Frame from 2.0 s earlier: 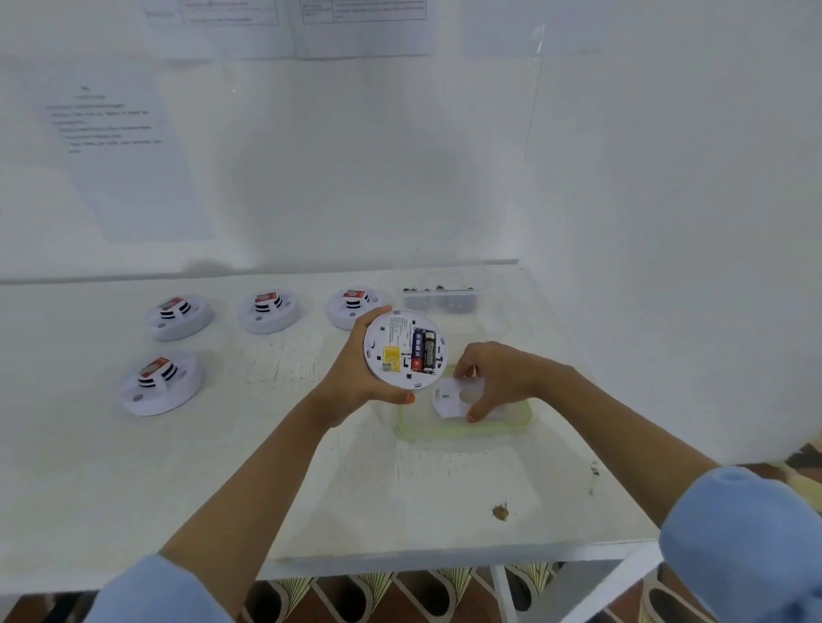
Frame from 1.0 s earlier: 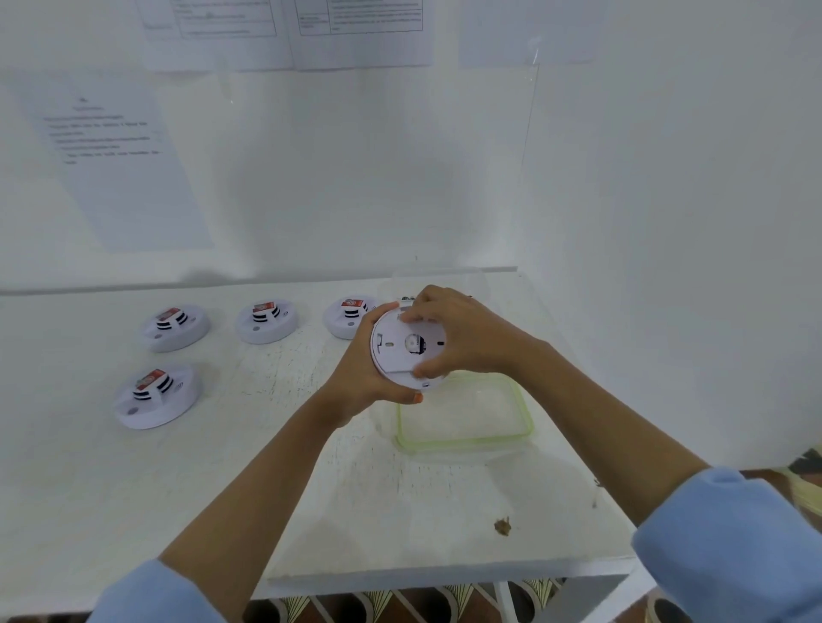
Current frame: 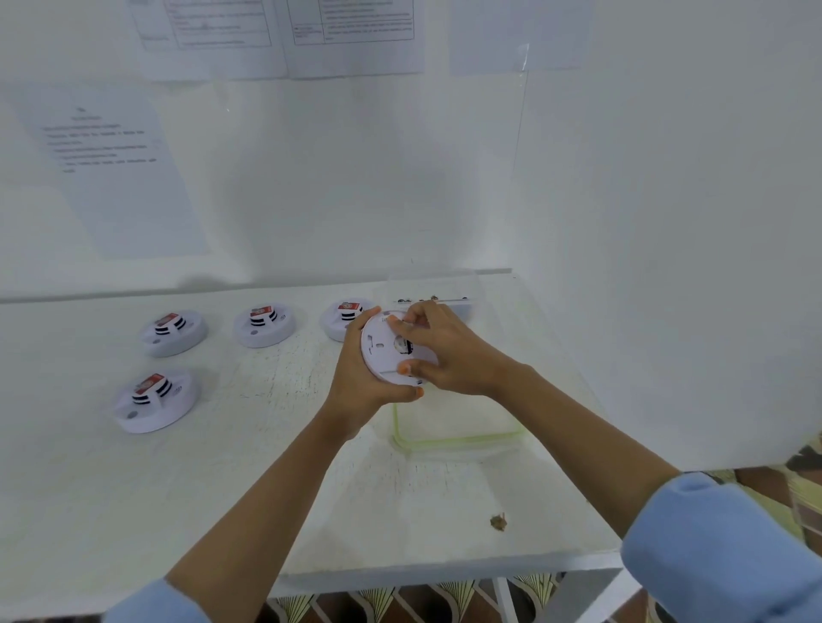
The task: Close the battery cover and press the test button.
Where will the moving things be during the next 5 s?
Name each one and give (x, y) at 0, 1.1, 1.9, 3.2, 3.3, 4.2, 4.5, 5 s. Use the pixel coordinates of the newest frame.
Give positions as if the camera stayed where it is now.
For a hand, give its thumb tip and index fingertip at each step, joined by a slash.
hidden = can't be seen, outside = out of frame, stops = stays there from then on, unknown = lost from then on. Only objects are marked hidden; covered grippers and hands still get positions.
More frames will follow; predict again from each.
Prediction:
white round smoke alarm: (398, 348) (361, 372) (292, 388) (297, 378) (296, 379) (293, 383) stops
left hand: (419, 398)/(387, 317) (395, 406)/(357, 326) (279, 404)/(275, 356) (277, 396)/(279, 350) stops
right hand: (399, 366)/(390, 320) (381, 354)/(379, 327) (259, 405)/(325, 356) (284, 401)/(322, 356) (281, 408)/(314, 349) (305, 385)/(305, 355) stops

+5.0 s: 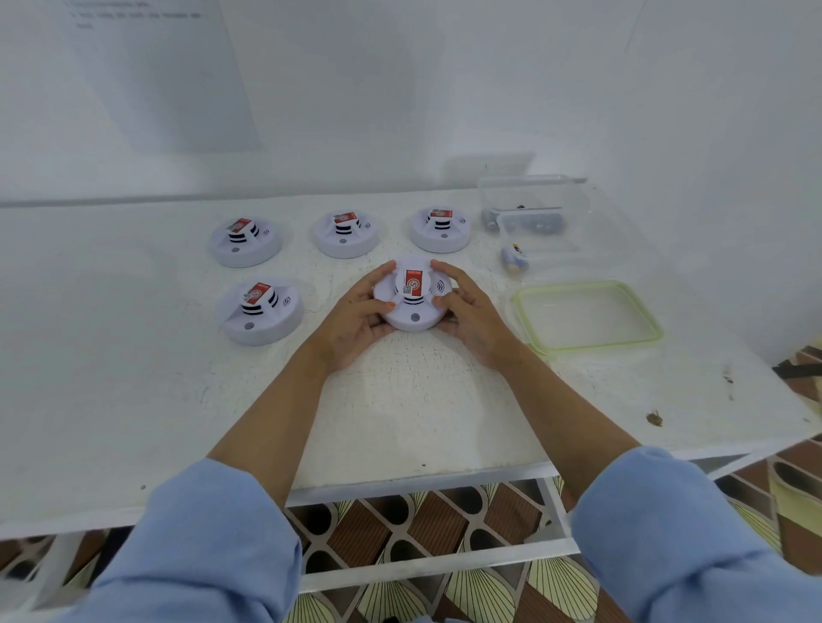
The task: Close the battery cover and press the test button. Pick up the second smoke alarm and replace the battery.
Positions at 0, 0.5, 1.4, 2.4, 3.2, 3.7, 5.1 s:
white round smoke alarm: (439, 229) (439, 229) (439, 229) (439, 229) (439, 229) (439, 229) (449, 160)
left hand: (398, 302)/(400, 264) (398, 304)/(400, 265) (398, 304)/(400, 264) (387, 294)/(393, 256) (381, 293)/(394, 264) (411, 241)/(407, 207) (447, 182)/(434, 129)
right hand: (432, 295)/(428, 262) (431, 295)/(427, 264) (431, 295)/(428, 263) (428, 290)/(423, 259) (426, 287)/(421, 266) (439, 226)/(451, 199) (465, 159)/(464, 130)

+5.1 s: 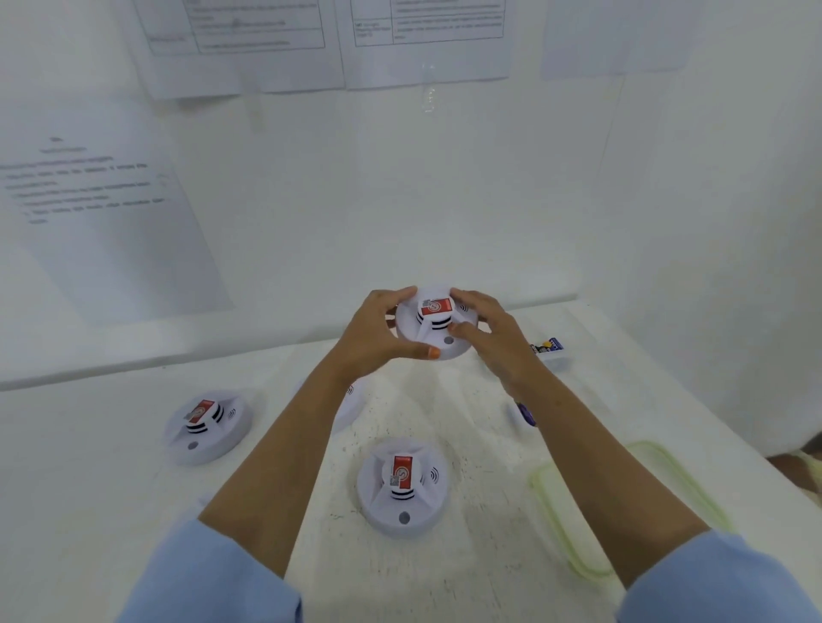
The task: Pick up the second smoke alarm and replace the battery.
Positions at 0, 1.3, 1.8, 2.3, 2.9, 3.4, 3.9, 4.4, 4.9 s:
white round smoke alarm: (435, 322) (553, 304) (547, 317) (550, 318) (540, 326) (540, 328) (550, 348) (578, 401) (599, 423)
white plastic battery cover: hidden (540, 304) (532, 317) (539, 317) (532, 325) (528, 328) (549, 339) (632, 429) (633, 497)
red AA battery: hidden hidden hidden hidden hidden hidden hidden (598, 399) (621, 419)
red AA battery: hidden hidden hidden hidden hidden hidden hidden (600, 393) (620, 411)
left hand: (436, 349)/(415, 288) (575, 356)/(536, 277) (560, 368)/(525, 290) (560, 364)/(527, 292) (554, 369)/(524, 300) (567, 368)/(521, 299) (583, 393)/(527, 316) (614, 471)/(546, 362) (638, 496)/(564, 377)
right hand: (453, 322)/(447, 289) (572, 300)/(550, 294) (561, 309)/(548, 288) (557, 347)/(539, 284) (558, 349)/(522, 299) (554, 356)/(521, 308) (575, 373)/(541, 317) (686, 480)/(632, 411) (668, 499)/(637, 462)

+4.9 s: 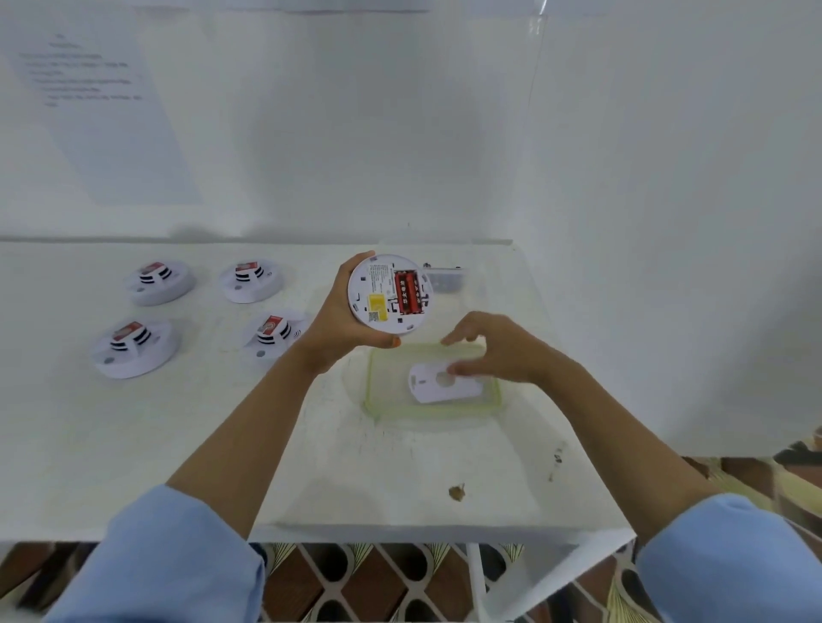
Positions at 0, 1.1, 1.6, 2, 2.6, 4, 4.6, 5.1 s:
white round smoke alarm: (389, 294) (370, 253) (373, 251) (366, 246) (373, 249) (381, 245) (360, 243) (357, 232)
red AA battery: (402, 292) (382, 252) (384, 253) (414, 292) (406, 307) stops
red AA battery: (414, 292) hidden (389, 248) (382, 241) (388, 244) (397, 232) (417, 311) (415, 307)
left hand: (400, 349)/(384, 263) (372, 298)/(371, 229) (374, 294)/(372, 229) (369, 288)/(365, 223) (375, 290)/(370, 225) (387, 291)/(378, 219) (366, 285)/(355, 218) (362, 273)/(351, 210)
right hand: (447, 371)/(441, 345) (384, 260)/(380, 239) (383, 273)/(383, 241) (416, 314)/(413, 284) (407, 235)/(405, 230) (402, 225)/(406, 219) (414, 306)/(427, 302) (396, 268)/(396, 249)

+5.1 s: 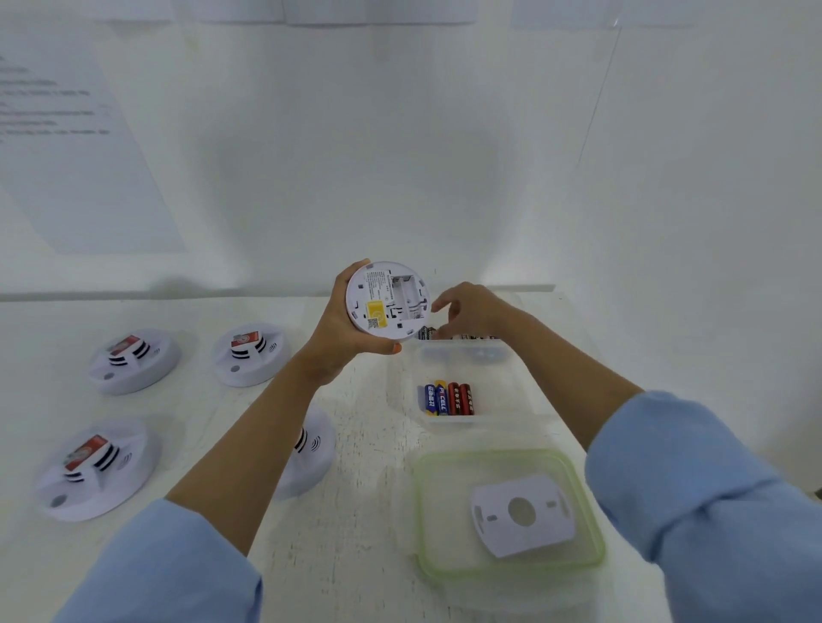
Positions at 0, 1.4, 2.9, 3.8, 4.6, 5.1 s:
white round smoke alarm: (388, 301) (409, 311) (393, 300) (415, 391) (429, 458) (423, 400)
white plastic battery cover: (521, 513) (521, 513) (521, 513) (521, 513) (515, 507) (445, 393)
black AA battery: hidden (426, 308) (407, 298) (433, 390) (447, 453) hidden
black AA battery: hidden hidden (437, 269) (447, 390) (463, 455) hidden
left hand: (397, 356)/(379, 272) (417, 367)/(406, 278) (399, 353)/(389, 271) (421, 469)/(413, 349) (437, 552)/(423, 405) (434, 483)/(434, 371)
right hand: (432, 337)/(430, 310) (424, 325)/(433, 314) (431, 296)/(445, 261) (455, 416)/(440, 357) (529, 546)/(497, 472) (453, 429)/(431, 360)

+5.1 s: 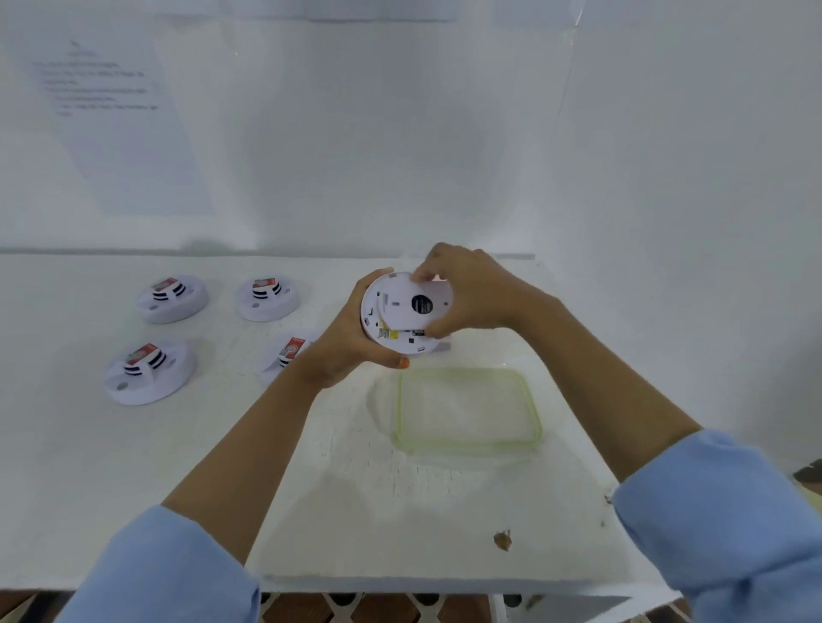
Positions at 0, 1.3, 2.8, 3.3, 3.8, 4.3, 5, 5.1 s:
white round smoke alarm: (403, 313) (400, 275) (365, 266) (326, 273) (336, 286) (340, 285) stops
white plastic battery cover: (419, 303) (402, 271) hidden hidden hidden hidden hidden hidden
left hand: (409, 372)/(414, 295) (402, 323)/(404, 246) (377, 300)/(358, 211) (317, 288)/(314, 254) (331, 302)/(327, 265) (334, 302)/(329, 265) (334, 302)/(334, 265) (334, 301)/(336, 267)
right hand: (423, 329)/(410, 281) (404, 293)/(387, 250) (358, 274)/(374, 227) (325, 287)/(351, 249) (329, 308)/(348, 274) (337, 308)/(352, 273) (338, 304)/(356, 269) (347, 300)/(356, 266)

